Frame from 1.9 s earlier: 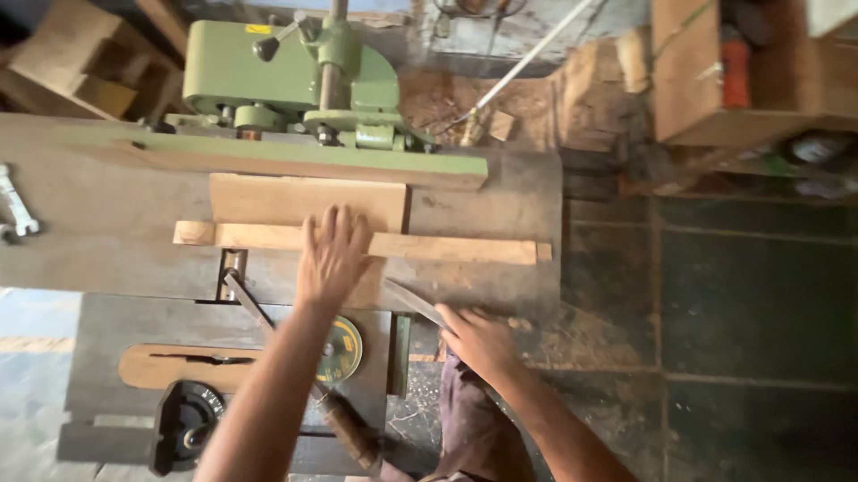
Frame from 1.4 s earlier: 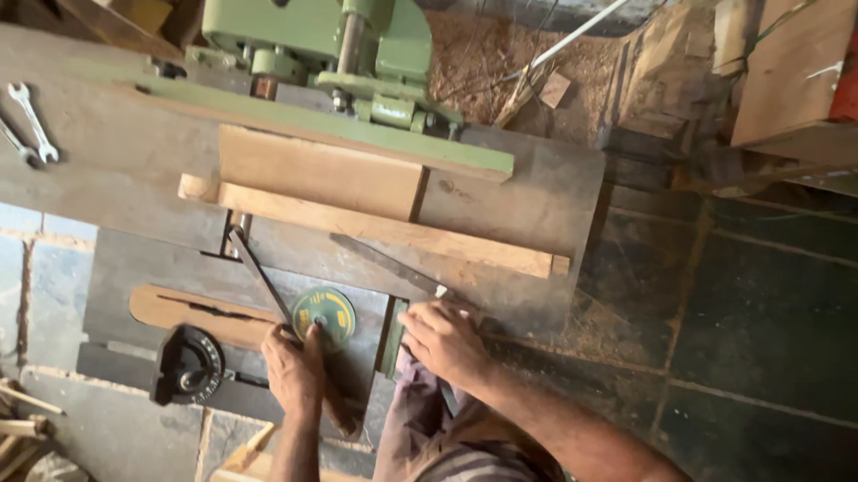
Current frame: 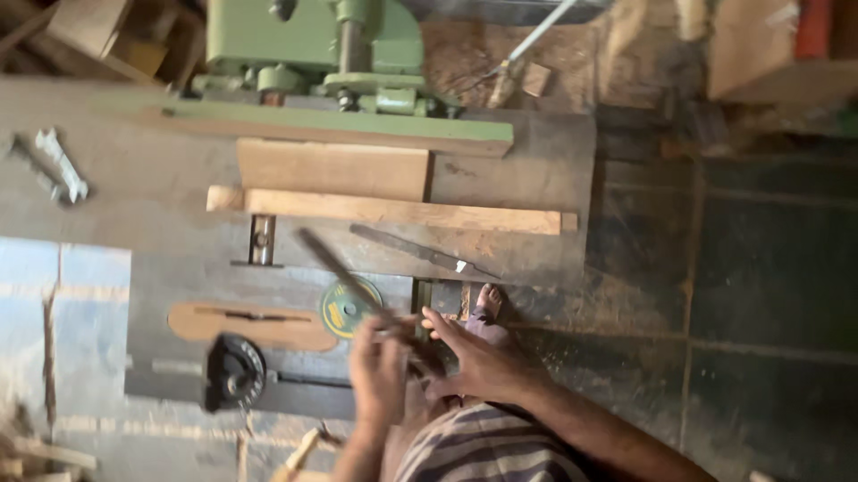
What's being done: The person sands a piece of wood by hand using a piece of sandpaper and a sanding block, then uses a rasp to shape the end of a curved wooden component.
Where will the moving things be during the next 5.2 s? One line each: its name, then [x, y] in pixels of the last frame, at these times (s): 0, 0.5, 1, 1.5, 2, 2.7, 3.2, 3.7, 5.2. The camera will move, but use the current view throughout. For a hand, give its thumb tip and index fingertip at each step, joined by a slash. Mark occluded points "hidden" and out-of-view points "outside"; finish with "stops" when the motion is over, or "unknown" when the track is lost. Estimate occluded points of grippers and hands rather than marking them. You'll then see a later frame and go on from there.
curved wooden leg piece: [391, 212] [358, 208] [324, 204] [321, 201] [318, 204] [319, 200] [318, 199] [321, 201] [319, 192]
long rasp with wooden handle: [375, 311] [529, 323] [456, 336] [442, 302] [451, 266] [449, 249] [444, 267] [452, 257] [448, 260]
left hand: [395, 335]/[398, 329] [413, 215]/[408, 187] [373, 220]/[376, 184] [379, 219]/[373, 174] [379, 219]/[372, 173] stops
right hand: [422, 391]/[424, 304] [508, 353]/[507, 353] [447, 341]/[466, 307] [432, 303]/[447, 276] [441, 277]/[455, 251] [438, 265]/[452, 237] [434, 276]/[447, 247] stops

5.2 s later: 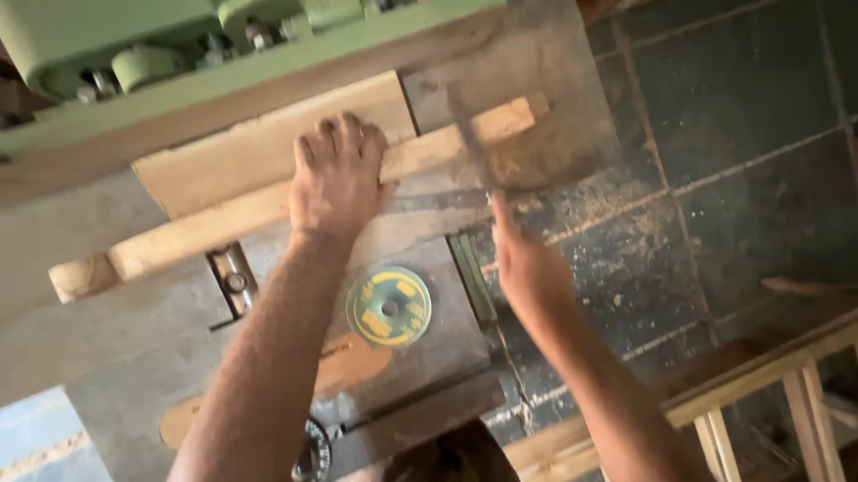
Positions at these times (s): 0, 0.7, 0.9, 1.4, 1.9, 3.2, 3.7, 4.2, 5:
curved wooden leg piece: [306, 195] [306, 202] [311, 209] [304, 204] [296, 223] [299, 218] [291, 220] [291, 226] [282, 231]
long rasp with wooden handle: [501, 212] [504, 232] [503, 198] [523, 219] [522, 247] [509, 255] [491, 246] [483, 245] [518, 240]
left hand: [392, 193]/[369, 133] [392, 189]/[370, 130] [394, 195]/[370, 136] [391, 201]/[367, 143] [387, 204]/[370, 150] [388, 205]/[364, 134] [381, 214]/[357, 149] [379, 214]/[350, 148] [376, 218]/[349, 149]
right hand: [497, 232]/[500, 195] [493, 232]/[496, 193] [491, 208]/[494, 171] [512, 214]/[514, 176] [508, 241]/[504, 209] [489, 245]/[493, 208] [476, 247]/[483, 213] [471, 254]/[482, 221] [501, 236]/[508, 202]

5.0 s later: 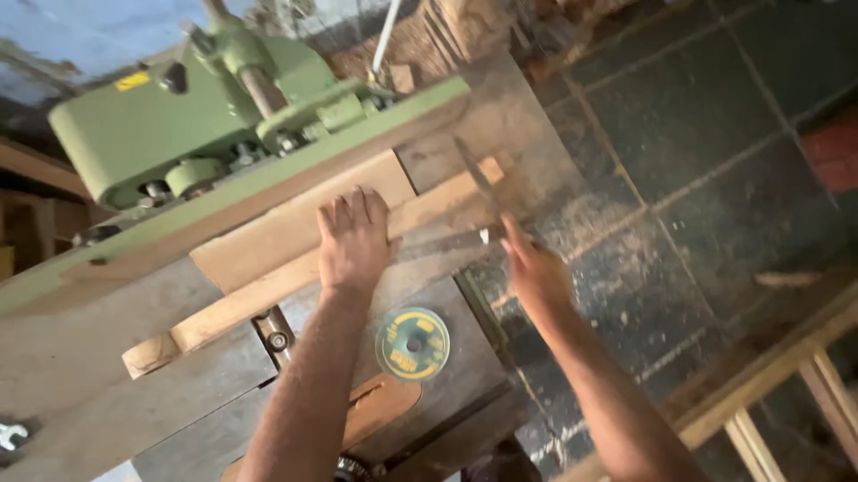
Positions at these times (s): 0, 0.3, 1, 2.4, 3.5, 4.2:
curved wooden leg piece: [319, 265] [334, 257] [356, 257] [350, 252] [371, 237] [359, 243]
long rasp with wooden handle: [520, 244] [505, 335] [424, 353] [401, 391] [415, 375] [415, 375]
green and yellow abrasive disc: [413, 344] [413, 344] [413, 344] [393, 339] [417, 240] [489, 179]
left hand: [398, 243]/[371, 189] [399, 244]/[372, 193] [430, 233]/[390, 189] [370, 365]/[331, 355] [261, 317]/[212, 301] [249, 323]/[206, 317]
right hand: [506, 243]/[507, 214] [505, 348]/[494, 322] [457, 355]/[439, 350] [429, 372]/[396, 337] [426, 255]/[395, 223] [471, 206]/[459, 176]

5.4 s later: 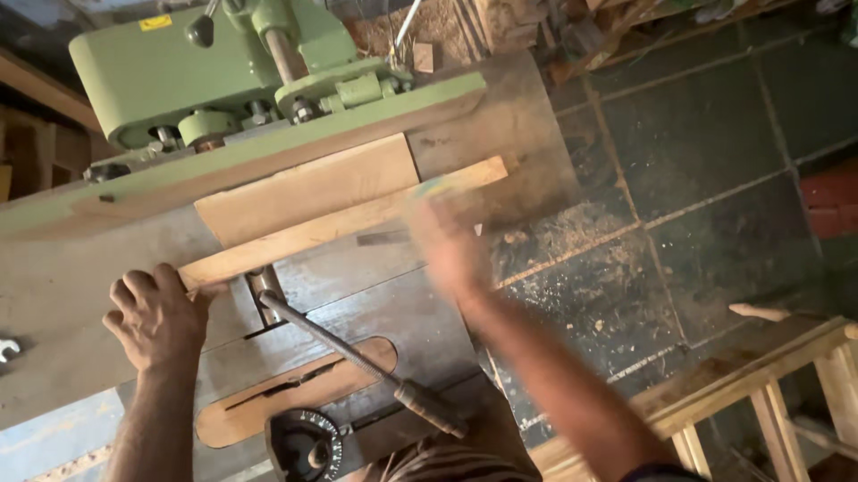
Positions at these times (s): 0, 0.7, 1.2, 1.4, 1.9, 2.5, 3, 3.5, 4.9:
curved wooden leg piece: [335, 225] [342, 230] [349, 233] [352, 231] [341, 226] [361, 218] [360, 220] [365, 221] [367, 227]
green and yellow abrasive disc: [440, 209] [366, 242] [459, 196] [416, 212] [444, 216] [304, 257] [288, 245] [310, 252] [313, 251]
left hand: [216, 291]/[166, 284] [226, 293]/[173, 285] [231, 300]/[186, 290] [232, 297]/[186, 284] [227, 288]/[183, 276] [230, 294]/[193, 277] [231, 288]/[173, 270] stops
right hand: [432, 247]/[413, 220] [380, 263]/[363, 234] [438, 222]/[427, 197] [423, 231]/[414, 202] [455, 225]/[447, 195] [317, 282]/[293, 260] [276, 278]/[263, 258] [302, 280]/[282, 259] [277, 294]/[240, 286]

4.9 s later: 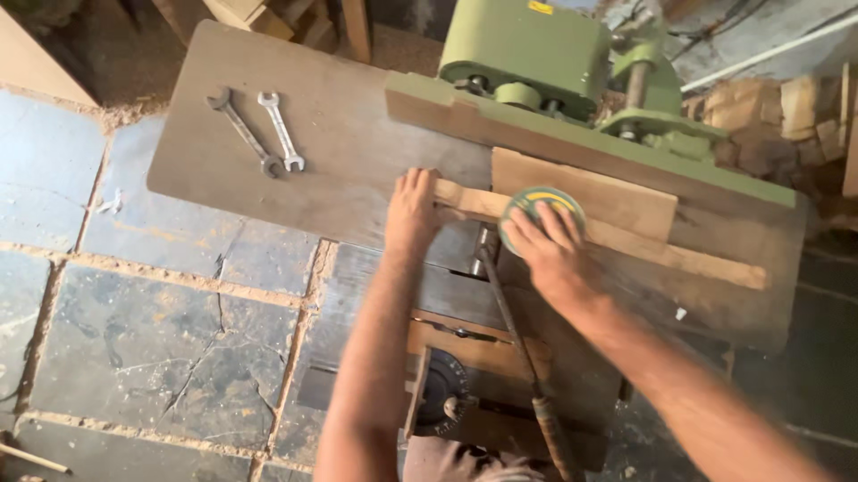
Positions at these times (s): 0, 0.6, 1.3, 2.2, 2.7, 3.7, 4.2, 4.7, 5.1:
curved wooden leg piece: [590, 232] [593, 235] [582, 232] outside outside outside outside outside outside
green and yellow abrasive disc: [543, 224] [634, 262] [548, 319] stops
left hand: [460, 217]/[439, 174] [464, 219]/[434, 174] [427, 368]/[411, 350] outside outside outside outside outside outside
right hand: [518, 237]/[498, 214] [634, 284]/[605, 257] [558, 247]/[573, 204] [707, 454]/[685, 433] outside outside outside outside outside/[754, 474]

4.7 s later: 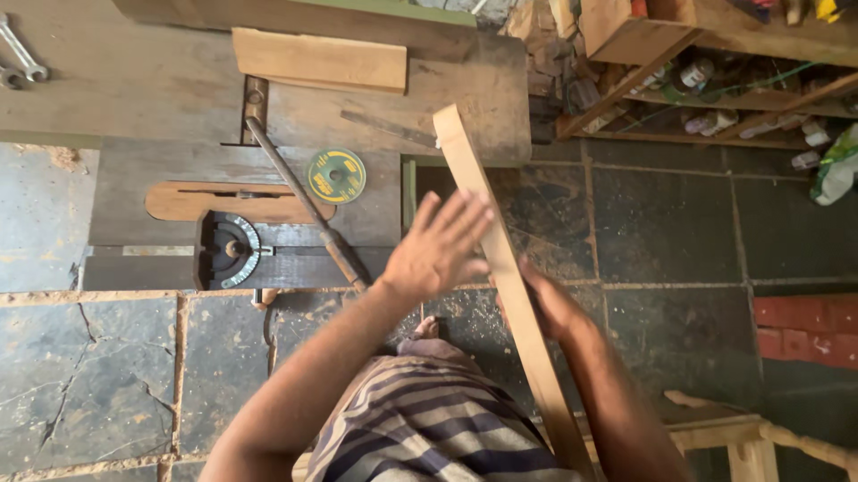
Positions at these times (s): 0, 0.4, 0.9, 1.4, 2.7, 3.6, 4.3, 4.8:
curved wooden leg piece: [512, 288] [512, 246] [572, 165] [552, 237] [541, 268] [551, 251] [611, 216] [595, 169]
left hand: [488, 270]/[489, 210] [513, 354]/[526, 291] [478, 352]/[457, 283] [393, 331]/[389, 277] [339, 317]/[342, 290] [373, 294]/[369, 274] [424, 214]/[401, 218] [432, 144]/[420, 135]
right hand: [525, 254]/[494, 276] [525, 200]/[490, 226] [583, 147]/[544, 144] [648, 219]/[615, 194] [658, 274]/[624, 237] [633, 235]/[613, 222] [678, 213]/[649, 199] [684, 181]/[642, 171]

